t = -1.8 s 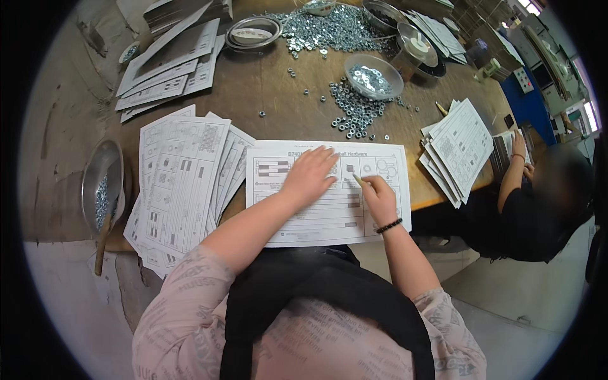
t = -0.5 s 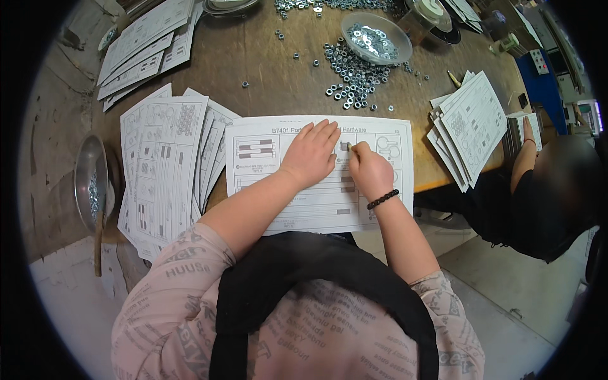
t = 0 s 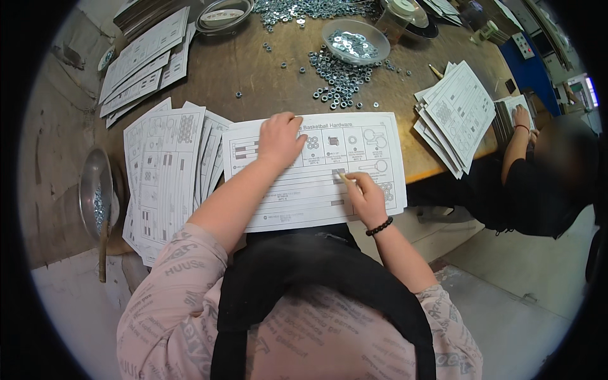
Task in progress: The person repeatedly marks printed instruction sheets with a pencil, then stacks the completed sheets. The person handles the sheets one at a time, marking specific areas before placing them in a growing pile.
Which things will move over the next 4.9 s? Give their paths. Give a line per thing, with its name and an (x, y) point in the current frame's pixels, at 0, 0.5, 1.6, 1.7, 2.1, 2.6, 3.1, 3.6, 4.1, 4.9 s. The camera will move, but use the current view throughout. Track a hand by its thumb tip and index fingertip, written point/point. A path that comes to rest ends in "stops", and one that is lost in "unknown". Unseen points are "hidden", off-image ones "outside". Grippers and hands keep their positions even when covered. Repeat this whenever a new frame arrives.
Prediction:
yellowish pencil: (346, 179) (362, 189) (338, 138) (338, 137) (348, 138) (348, 146) (339, 189) (343, 191) (341, 185) (337, 141)
printed instruction sheet: (313, 171) (269, 145) (165, 178) (165, 178) (165, 178) (165, 178) (165, 178) (165, 178) hidden hidden
printed instruction sheet: hidden (316, 169) (316, 169) (316, 169) (316, 169) (316, 169) (317, 171) (278, 152) (179, 166) (171, 162)
left hand: (305, 139)/(303, 120) (224, 114)/(215, 106) (328, 150)/(327, 125) (329, 150)/(326, 124) unknown
right hand: (349, 184)/(348, 176) (366, 199)/(363, 192) (339, 148)/(344, 146) (339, 146)/(342, 144) (352, 141)/(353, 141) (349, 149)/(352, 149) (343, 195)/(342, 187) (348, 201)/(347, 190) (344, 190)/(343, 183) (340, 145)/(341, 144)

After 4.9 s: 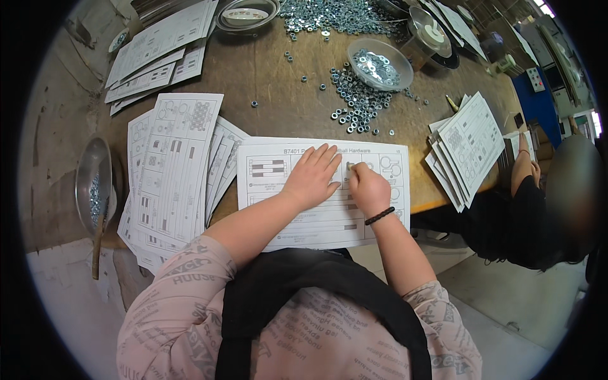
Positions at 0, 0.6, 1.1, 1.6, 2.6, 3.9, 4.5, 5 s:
yellowish pencil: (351, 166) (359, 169) (358, 171) (344, 220) (367, 219) (343, 168) (350, 171) (344, 172)
printed instruction sheet: (324, 197) (324, 197) (324, 197) (323, 196) (229, 127) (150, 186) (150, 186) hidden
left hand: (336, 182)/(339, 155) (336, 180)/(337, 153) (335, 181)/(337, 154) (313, 160)/(306, 145) (163, 113)/(163, 108) (327, 188)/(329, 161) (326, 189)/(328, 161) (315, 188)/(321, 161)
right hand: (353, 172)/(354, 170) (358, 174)/(359, 172) (360, 175)/(361, 176) (350, 224)/(349, 216) (371, 228)/(369, 219) (345, 175)/(348, 176) (354, 176)/(355, 175) (344, 187)/(342, 176)

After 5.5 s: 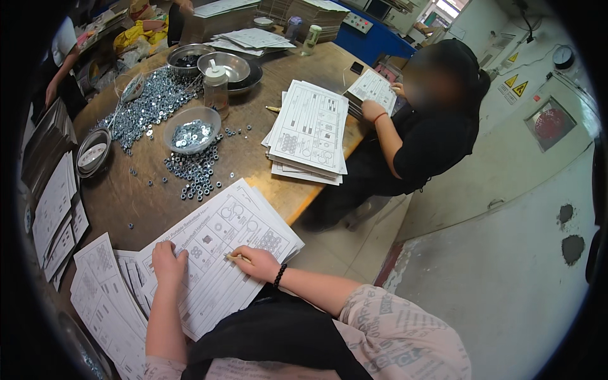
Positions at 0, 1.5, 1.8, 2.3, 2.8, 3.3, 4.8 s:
yellowish pencil: (236, 257) (215, 223) (216, 227) (219, 219) (228, 234) (244, 263) (214, 238)
printed instruction sheet: (220, 256) (123, 310) (123, 310) (123, 310) (123, 310) (123, 310) hidden
printed instruction sheet: hidden (216, 257) (216, 257) (216, 257) (216, 257) (218, 268) (123, 314)
left hand: (183, 255)/(172, 247) (217, 246)/(204, 224) unknown
right hand: (237, 261)/(235, 257) (218, 225)/(220, 222) (217, 230)/(221, 229) (221, 222)/(224, 221) (231, 236)/(231, 233) (248, 266)/(244, 260) (217, 241)/(221, 239)

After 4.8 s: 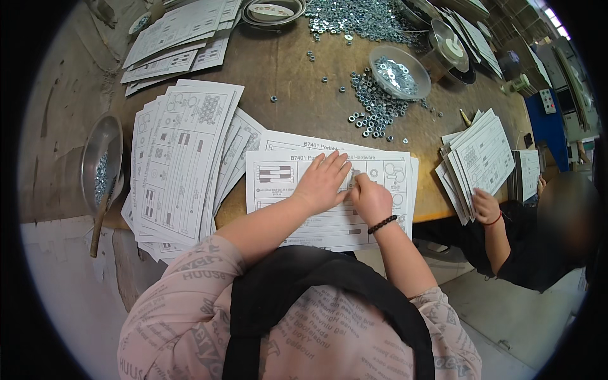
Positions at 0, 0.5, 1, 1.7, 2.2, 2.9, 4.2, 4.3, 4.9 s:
yellowish pencil: (354, 178) (362, 177) (363, 179) (364, 218) (370, 202) (361, 171) (369, 180) (368, 191) (362, 229)
printed instruction sheet: (328, 201) (328, 201) (328, 201) (323, 203) (178, 172) (172, 164) stops
printed instruction sheet: hidden hidden hidden hidden (335, 193) (335, 193) (335, 193) (335, 193) (324, 199)
right hand: (355, 184)/(359, 184) (363, 184)/(364, 181) (364, 184)/(366, 183) (366, 223)/(365, 214) (372, 207)/(373, 198) (363, 177)/(366, 178) (369, 188)/(371, 186) (368, 197)/(369, 193) (362, 235)/(363, 225)

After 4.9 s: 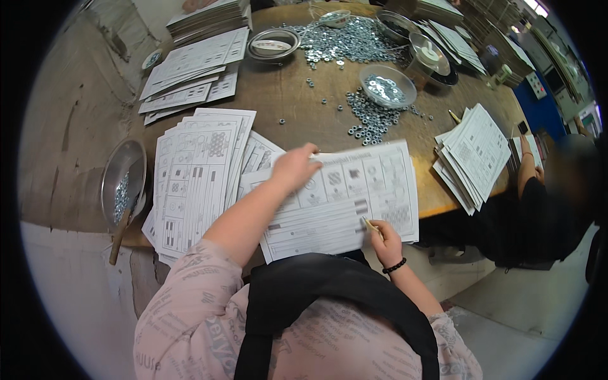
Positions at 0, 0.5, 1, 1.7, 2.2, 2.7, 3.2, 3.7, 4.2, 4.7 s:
yellowish pencil: (371, 226) (371, 201) (364, 176) (370, 177) (370, 183) (362, 218) (363, 224) (375, 207) (366, 175) (362, 182)
printed instruction sheet: (333, 201) (203, 177) (202, 177) (202, 177) (202, 177) (202, 177) (202, 177) hidden hidden hidden
printed instruction sheet: hidden (341, 198) (341, 198) (341, 198) (341, 198) (342, 201) (342, 200) (219, 151) (206, 169) (206, 169)
left hand: (315, 163)/(306, 155) (190, 174)/(180, 163) (354, 191)/(355, 166) (355, 192)/(355, 166) (355, 191)/(355, 167) (320, 174)/(318, 159) (320, 173)/(310, 159) (175, 163)/(166, 162) (341, 185)/(341, 161) (352, 191)/(353, 167)
right hand: (372, 231)/(371, 223) (374, 205)/(373, 199) (365, 179)/(366, 178) (371, 182)/(372, 180) (371, 187)/(372, 185) (364, 223)/(363, 216) (365, 228)/(364, 221) (378, 210)/(377, 204) (367, 178)/(368, 177) (361, 187)/(364, 187)

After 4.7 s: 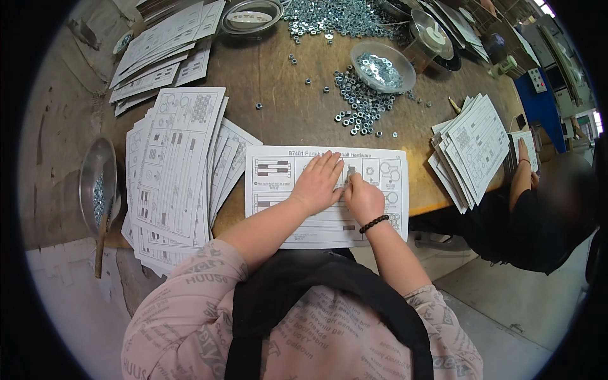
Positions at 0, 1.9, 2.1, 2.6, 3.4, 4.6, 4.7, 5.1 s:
yellowish pencil: (351, 178) (357, 211) (353, 211) (344, 219) (344, 174) (354, 181) (353, 191) (361, 215)
printed instruction sheet: (327, 197) (321, 183) (259, 131) (182, 166) stops
printed instruction sheet: hidden hidden (322, 206) (322, 206) (322, 206) (322, 206) (323, 209) (295, 232)
left hand: (339, 188)/(341, 162) (280, 139)/(271, 135) (188, 123)/(185, 122) (252, 161)/(244, 140) (330, 195)/(332, 169) (323, 185)/(326, 162) (314, 178)/(315, 157) (290, 170)/(280, 159)
right hand: (349, 184)/(353, 183) (361, 220)/(358, 211) (358, 218)/(354, 210) (349, 224)/(347, 217) (346, 179)/(347, 177) (354, 186)/(356, 185) (355, 194)/(356, 190) (365, 222)/(363, 215)

